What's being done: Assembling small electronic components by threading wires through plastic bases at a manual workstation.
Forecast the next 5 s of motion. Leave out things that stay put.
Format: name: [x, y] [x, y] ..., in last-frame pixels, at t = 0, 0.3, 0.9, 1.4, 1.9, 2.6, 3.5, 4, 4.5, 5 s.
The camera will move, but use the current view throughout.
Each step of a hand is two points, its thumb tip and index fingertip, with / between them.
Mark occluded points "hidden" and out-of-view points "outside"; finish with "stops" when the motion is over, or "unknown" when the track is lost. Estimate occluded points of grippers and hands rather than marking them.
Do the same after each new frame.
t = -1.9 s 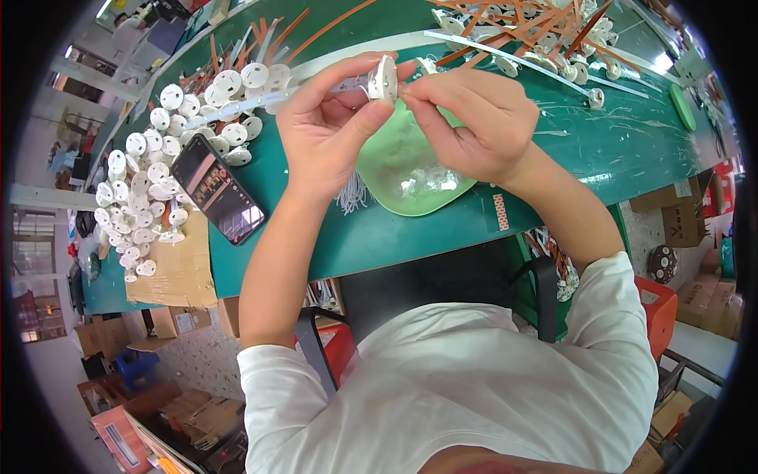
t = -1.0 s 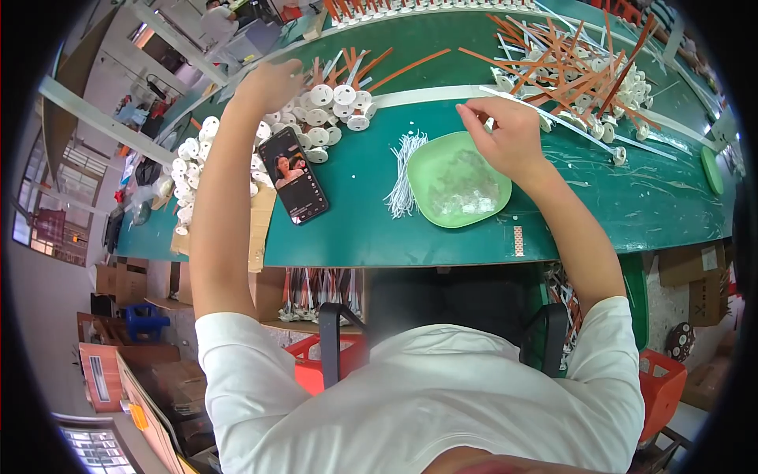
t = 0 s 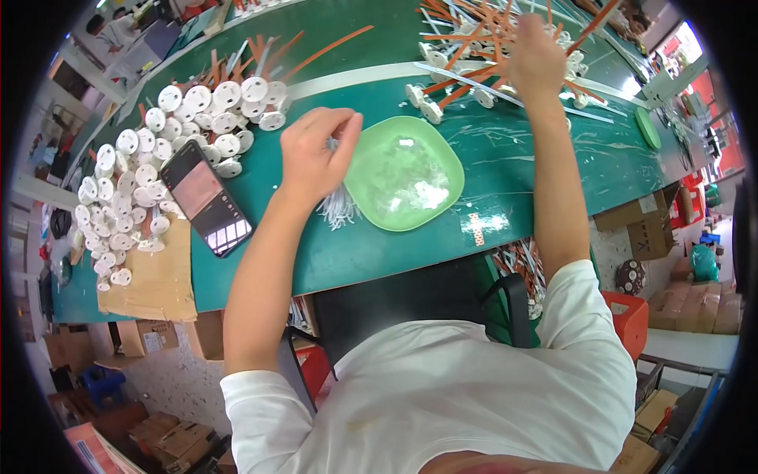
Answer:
LED strip with round white base: hidden [461, 164] [377, 128] [372, 133] [375, 126] [370, 128] [349, 118] [363, 125] [385, 117] [388, 118]
left hand: [355, 120]/[352, 118] [427, 175]/[436, 132] [385, 141]/[385, 109] [383, 147]/[391, 115] [383, 143]/[391, 113] [387, 143]/[384, 117] [376, 129]/[364, 102] [382, 139]/[378, 107] [366, 124]/[388, 84] [374, 129]/[390, 91]
right hand: [522, 26]/[523, 20] [486, 44]/[470, 51] [387, 131]/[386, 107] [392, 129]/[390, 118] [394, 124]/[394, 104] [402, 182]/[396, 177] [394, 138]/[391, 132] [401, 135]/[399, 128] [405, 134]/[407, 128] [404, 133]/[406, 126]

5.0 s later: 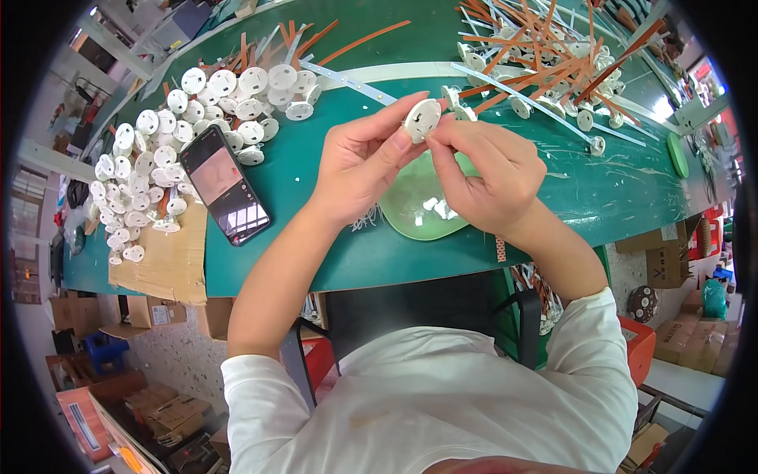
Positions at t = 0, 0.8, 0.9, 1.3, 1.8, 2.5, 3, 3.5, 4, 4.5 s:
LED strip with round white base: [422, 120] [431, 107] [435, 109] [440, 116] [415, 112] [325, 43] [269, 37] hidden hidden hidden
left hand: [407, 130]/[427, 91] [424, 129]/[428, 93] [428, 135]/[429, 100] [436, 147]/[435, 113] [414, 139]/[412, 95] [325, 44]/[330, 35] [270, 47]/[256, 40] [317, 62]/[292, 60] [415, 115]/[403, 105] [411, 130]/[405, 124]
right hand: [437, 137]/[441, 132] [442, 128]/[443, 121] [441, 127]/[441, 119] [452, 125]/[447, 111] [441, 128]/[438, 121] [441, 102]/[444, 91] [436, 102]/[439, 97] [438, 99]/[440, 94] [525, 82]/[522, 78] [514, 59]/[516, 50]

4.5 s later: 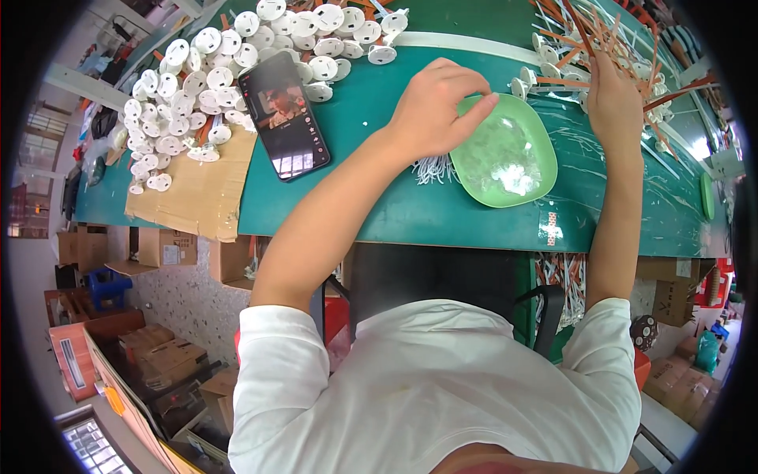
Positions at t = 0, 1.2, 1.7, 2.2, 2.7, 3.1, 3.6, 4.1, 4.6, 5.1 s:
LED strip with round white base: [585, 41] [493, 64] [502, 111] [490, 112] [483, 108] [486, 112] [487, 106] [467, 74] stops
left hand: [493, 100]/[486, 93] [517, 115]/[505, 119] [521, 140]/[520, 89] [494, 126]/[506, 96] [487, 117]/[495, 91] [493, 123]/[503, 96] [498, 118]/[508, 91] [483, 76]/[488, 65] [484, 75]/[489, 72] [485, 77]/[488, 75]
right hand: [590, 63]/[592, 55] [567, 70]/[574, 54] [517, 117]/[513, 95] [509, 120]/[506, 99] [502, 111]/[505, 96] [501, 116]/[500, 103] [512, 116]/[503, 102] [505, 114]/[502, 103] [475, 162]/[473, 149] [483, 154]/[479, 144]

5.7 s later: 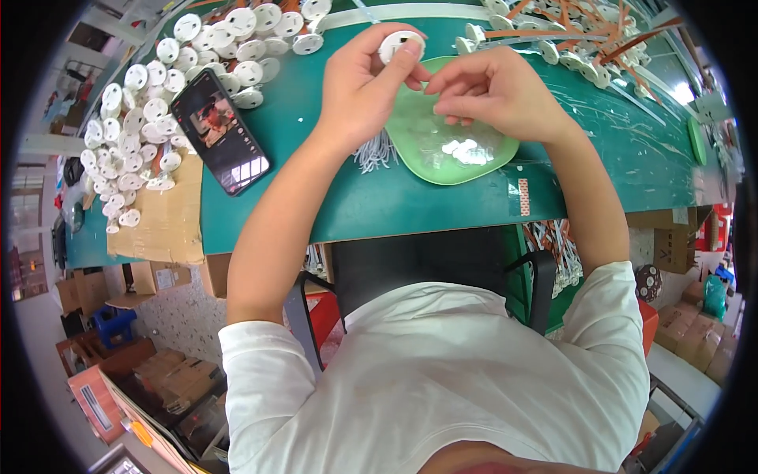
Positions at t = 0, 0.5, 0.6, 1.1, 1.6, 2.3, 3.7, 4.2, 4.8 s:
LED strip with round white base: [402, 47] [399, 47] [396, 45] [404, 40] [393, 42] [436, 54] [438, 70] hidden hidden
small clear plastic tab: hidden [438, 63] [445, 55] [446, 55] [447, 56] [493, 34] hidden hidden hidden
left hand: [418, 47]/[422, 40] [436, 75]/[420, 35] [435, 69]/[419, 31] [439, 66]/[421, 22] [430, 59]/[413, 27] [430, 54]/[448, 19] [432, 89]/[434, 29] outside outside
right hand: [445, 104]/[433, 93] [451, 61]/[442, 51] [456, 60]/[448, 48] [458, 61]/[444, 45] [458, 57]/[454, 39] [497, 42]/[497, 29] [468, 91]/[468, 81] [482, 43]/[487, 22] [486, 32]/[487, 22]

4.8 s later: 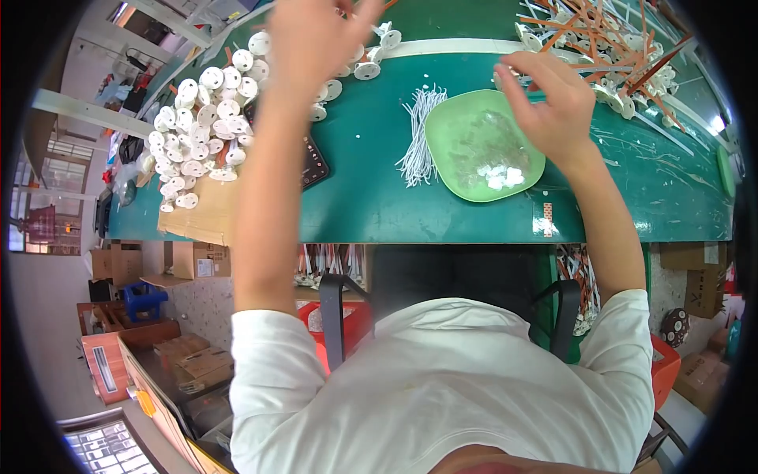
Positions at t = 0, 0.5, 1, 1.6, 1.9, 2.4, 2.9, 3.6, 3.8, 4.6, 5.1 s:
LED strip with round white base: [657, 64] [657, 64] [643, 52] [661, 83] [575, 103] [464, 94] [464, 89] [454, 109] [458, 111] [442, 74] [451, 81]
left hand: outside [429, 75]/[431, 77] [434, 78]/[436, 78] [437, 78]/[438, 76] [488, 125]/[494, 56] [475, 108]/[479, 73] [465, 105]/[460, 66] [470, 116]/[478, 86] [473, 122]/[481, 97] [456, 86]/[453, 68] [467, 93]/[465, 78]
right hand: [509, 67]/[509, 58] [688, 79]/[704, 91] [625, 69]/[636, 72] [668, 60]/[669, 70] [612, 42]/[602, 50] [483, 99]/[482, 80] [483, 99]/[476, 81] [475, 109]/[462, 94] [479, 113]/[463, 98] [474, 141]/[469, 125] [471, 149]/[467, 139]

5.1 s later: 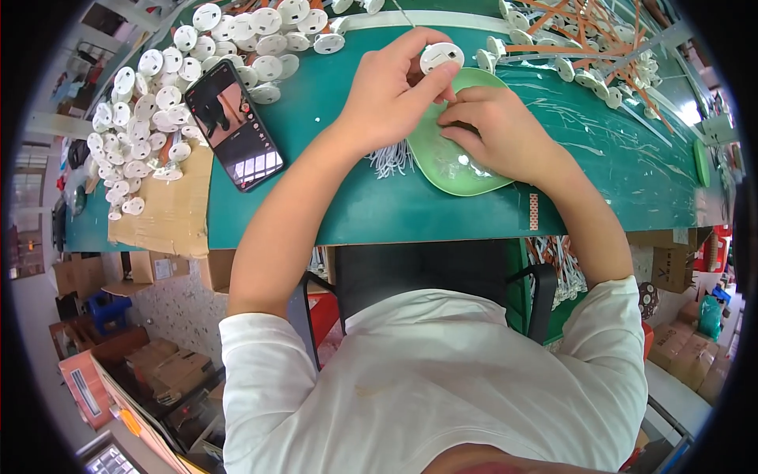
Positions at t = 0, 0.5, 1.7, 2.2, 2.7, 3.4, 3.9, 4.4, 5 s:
LED strip with round white base: [441, 57] [440, 57] [424, 44] [435, 47] [471, 66] [472, 62] [486, 60] [478, 50] hidden
left hand: [455, 71]/[451, 54] [461, 82]/[446, 49] [449, 76]/[436, 33] [460, 77]/[448, 37] [456, 69]/[483, 46] [469, 89]/[483, 40] [470, 86]/[489, 49] [465, 75]/[484, 40] [228, 2]/outside
right hand: [451, 133]/[447, 122] [467, 119]/[462, 110] [468, 83]/[467, 72] [478, 82]/[475, 73] [489, 88]/[494, 80] [492, 86]/[489, 72] [490, 80]/[484, 66] [485, 67]/[482, 54] [500, 55]/[506, 61]

